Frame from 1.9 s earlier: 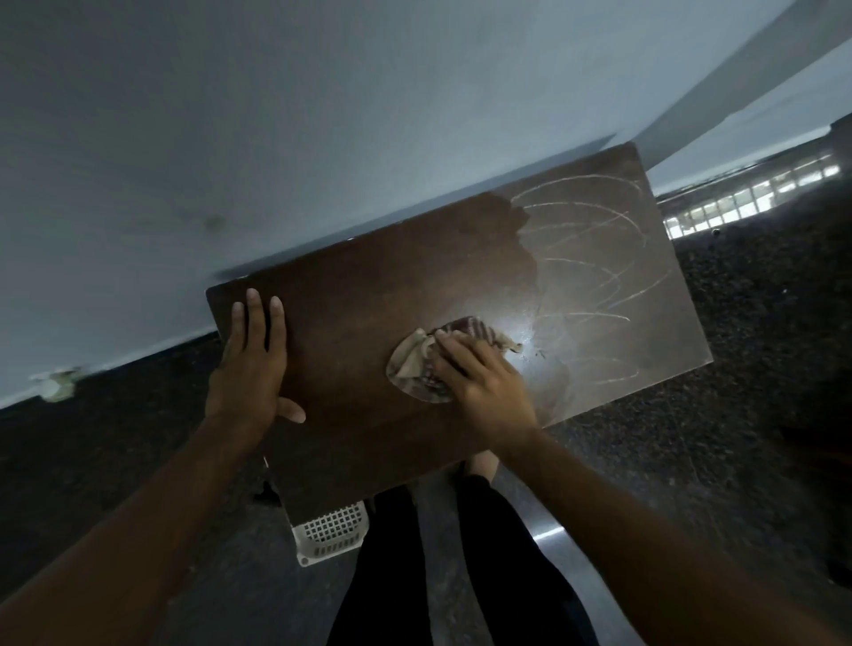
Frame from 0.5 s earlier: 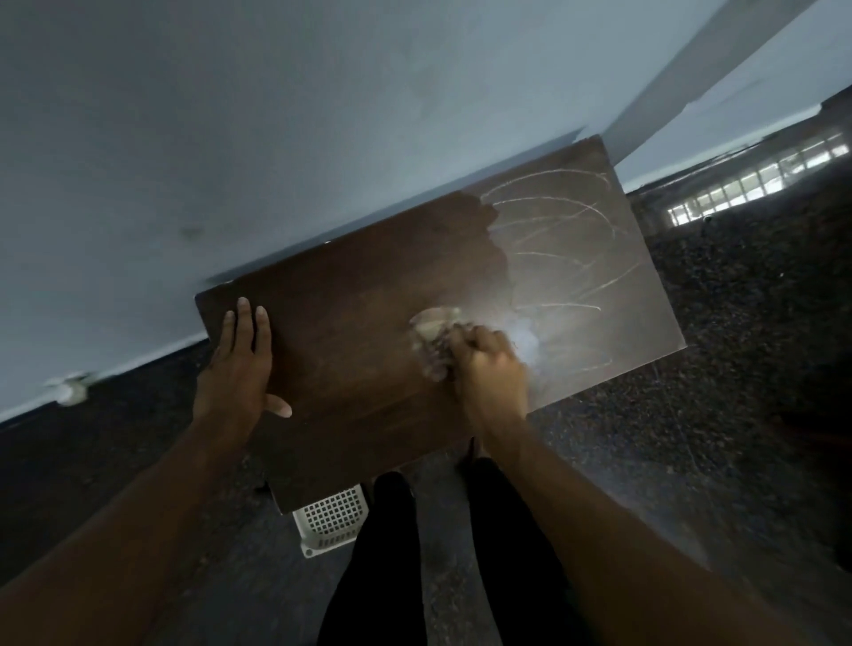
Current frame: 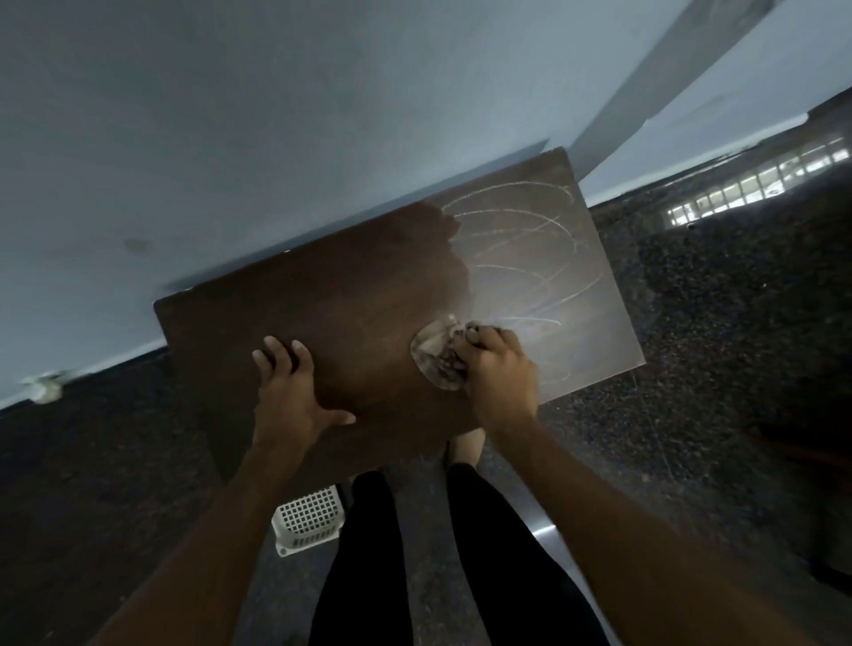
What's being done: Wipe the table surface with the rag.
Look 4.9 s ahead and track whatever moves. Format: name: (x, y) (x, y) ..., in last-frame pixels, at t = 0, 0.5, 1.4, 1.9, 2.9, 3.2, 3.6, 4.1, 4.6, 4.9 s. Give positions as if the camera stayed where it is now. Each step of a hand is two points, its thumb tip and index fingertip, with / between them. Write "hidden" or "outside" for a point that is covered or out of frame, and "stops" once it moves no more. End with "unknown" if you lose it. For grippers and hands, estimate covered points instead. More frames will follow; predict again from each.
beige checked rag: (442, 352) (519, 359) (595, 326) (538, 375) (571, 330) (499, 329) (545, 352) (448, 357) (559, 279) (453, 403)
right hand: (470, 380)/(459, 352) (551, 389)/(538, 354) (617, 360)/(617, 337) (568, 406)/(562, 376) (604, 361)/(599, 333) (528, 358)/(523, 331) (576, 374)/(571, 344) (478, 384)/(467, 352) (586, 308)/(584, 289) (484, 435)/(470, 402)

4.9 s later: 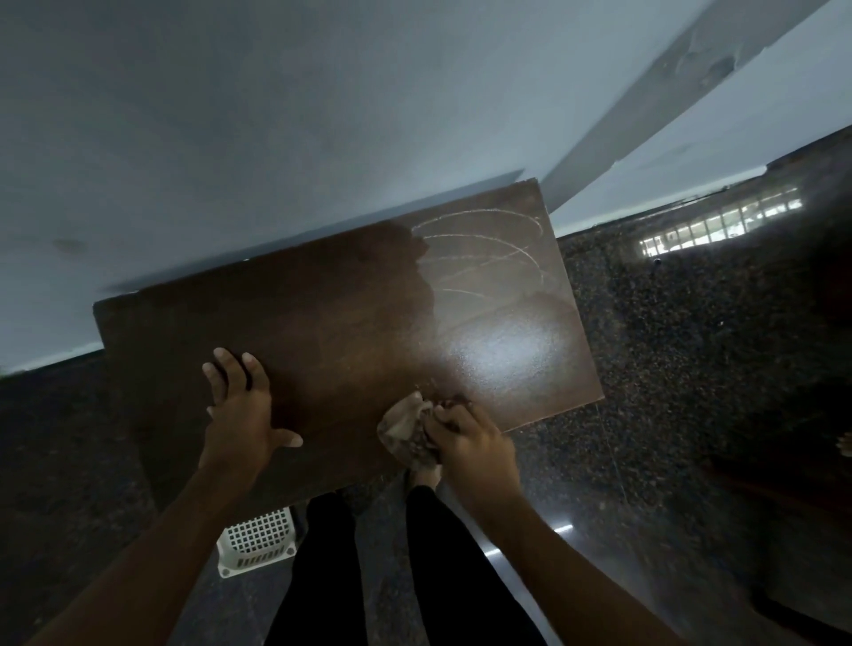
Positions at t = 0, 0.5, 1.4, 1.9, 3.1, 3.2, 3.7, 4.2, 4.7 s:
beige checked rag: (410, 429) (505, 388) (547, 330) (529, 239) (518, 211) (527, 236) (438, 365) (515, 304) (460, 322)
left hand: (304, 442)/(245, 357) (304, 440)/(246, 358) (300, 445)/(247, 363) (301, 442)/(245, 359) (302, 439)/(246, 359) (302, 440)/(246, 360) (302, 440)/(247, 358) (304, 438)/(247, 352) (272, 456)/(247, 347)
right hand: (440, 464)/(427, 429) (527, 417)/(527, 401) (578, 365)/(578, 336) (571, 257)/(565, 235) (560, 230)/(550, 209) (566, 256)/(559, 233) (461, 397)/(459, 363) (539, 331)/(539, 300) (487, 338)/(487, 308)

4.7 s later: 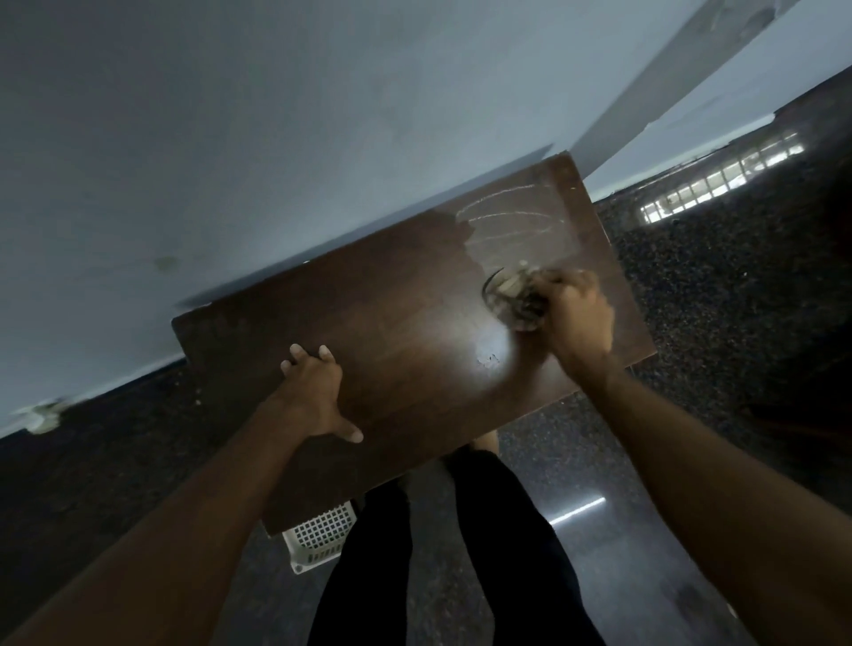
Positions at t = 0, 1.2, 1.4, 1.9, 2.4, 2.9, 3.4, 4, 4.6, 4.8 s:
beige checked rag: (514, 296) (463, 314) (465, 321) (497, 268) (579, 220) (445, 312) (476, 259) (554, 210) (488, 334) (469, 263)
left hand: (362, 439)/(318, 343) (384, 415)/(323, 350) (382, 424)/(320, 350) (388, 424)/(320, 350) (387, 422)/(333, 330) stops
right hand: (543, 307)/(539, 279) (483, 336)/(480, 311) (491, 334)/(483, 305) (509, 278)/(508, 280) (615, 236)/(610, 203) (465, 324)/(456, 291) (494, 277)/(495, 247) (586, 235)/(587, 199) (515, 341)/(503, 318) (498, 285)/(491, 259)

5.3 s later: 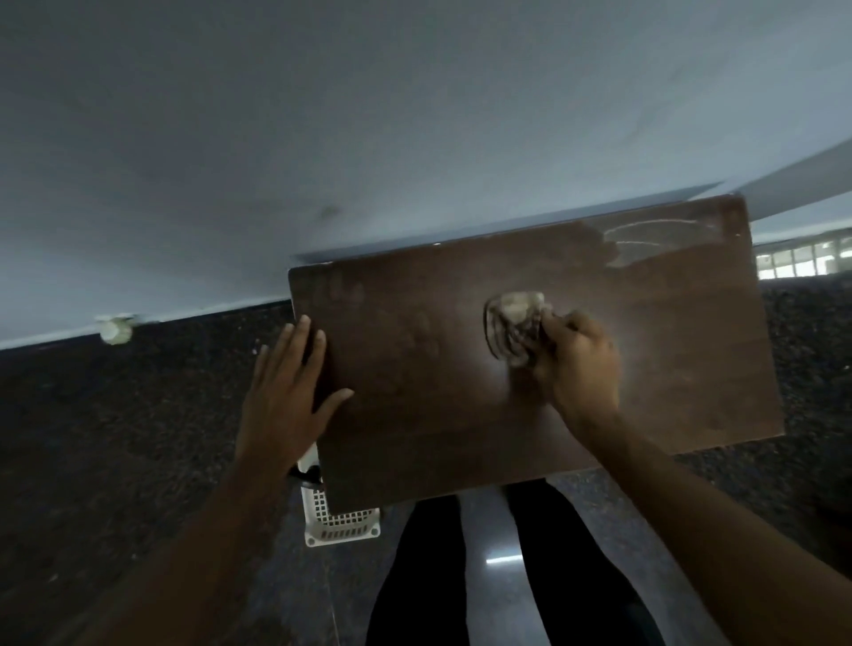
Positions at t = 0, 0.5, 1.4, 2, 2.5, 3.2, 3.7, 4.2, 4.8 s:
beige checked rag: (515, 326) (304, 373) (495, 429) (557, 406) (561, 267) (552, 255) (652, 233) (635, 300) (609, 287)
left hand: (347, 387)/(316, 337) (264, 308)/(276, 272) (422, 323)/(412, 270) (470, 377)/(448, 264) (469, 379)/(450, 266) (468, 382)/(450, 267) stops
right hand: (541, 348)/(543, 324) (325, 389)/(317, 353) (515, 451)/(507, 423) (581, 426)/(569, 393) (578, 295)/(583, 260) (569, 278)/(574, 247) (686, 254)/(684, 224) (669, 323)/(658, 295) (633, 309)/(630, 280)

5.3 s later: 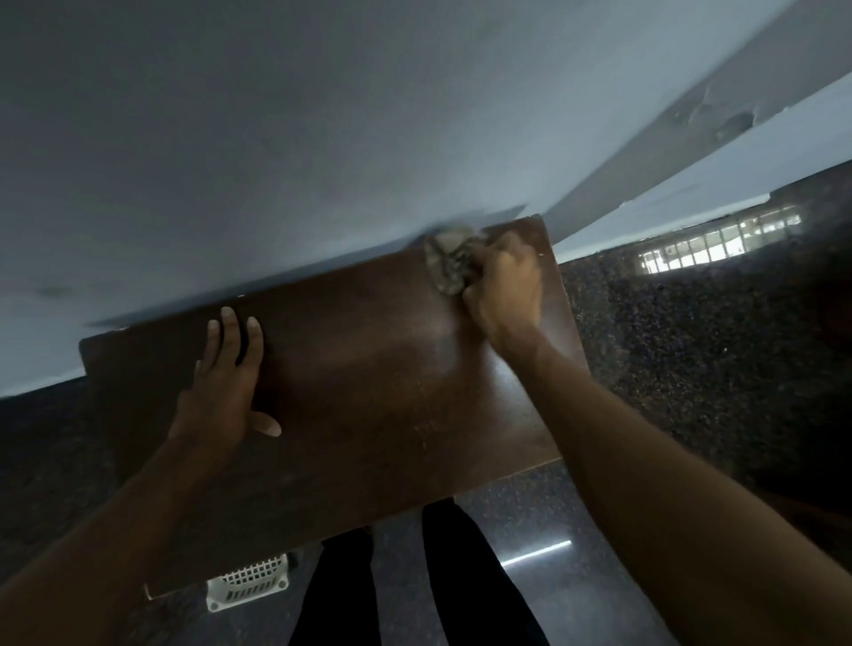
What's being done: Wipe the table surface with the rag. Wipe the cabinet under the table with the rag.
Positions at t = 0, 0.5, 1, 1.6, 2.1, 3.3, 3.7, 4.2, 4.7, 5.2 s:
beige checked rag: (454, 258) (516, 247) (494, 437) (433, 444) (220, 538) (328, 499) (555, 374) (523, 256) (557, 451) (370, 531)
left hand: (279, 437)/(248, 320) (273, 439)/(247, 322) (273, 440)/(247, 324) (250, 437)/(239, 347) (193, 529)/(174, 423) (216, 516)/(178, 421) (227, 545)/(176, 423) (221, 551)/(171, 427) (273, 468)/(226, 423) (335, 524)/(335, 491)
right hand: (480, 277)/(475, 254) (547, 259)/(548, 247) (512, 462)/(508, 453) (457, 458)/(453, 449) (241, 556)/(239, 523) (345, 519)/(345, 505) (581, 405)/(583, 376) (555, 280)/(550, 251) (571, 478)/(578, 460) (401, 538)/(389, 522)

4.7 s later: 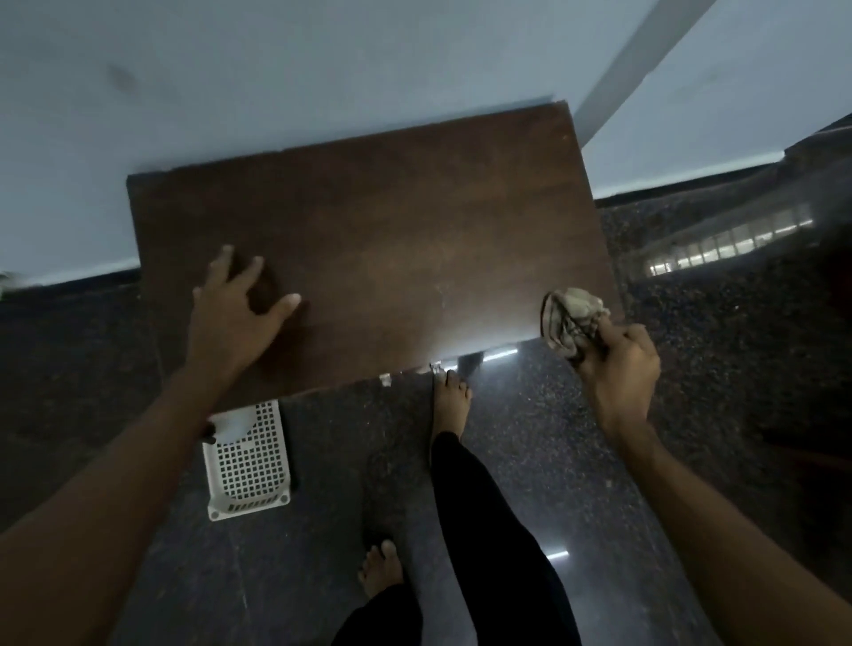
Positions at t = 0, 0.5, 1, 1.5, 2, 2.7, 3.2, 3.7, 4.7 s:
beige checked rag: (572, 321) (386, 386) (392, 383) (396, 381) (385, 368) (400, 372) (355, 388) (349, 389) (386, 391)
left hand: (300, 297)/(257, 257) (355, 362)/(356, 335) unknown
right hand: (586, 344)/(594, 331) (416, 396)/(405, 378) unknown

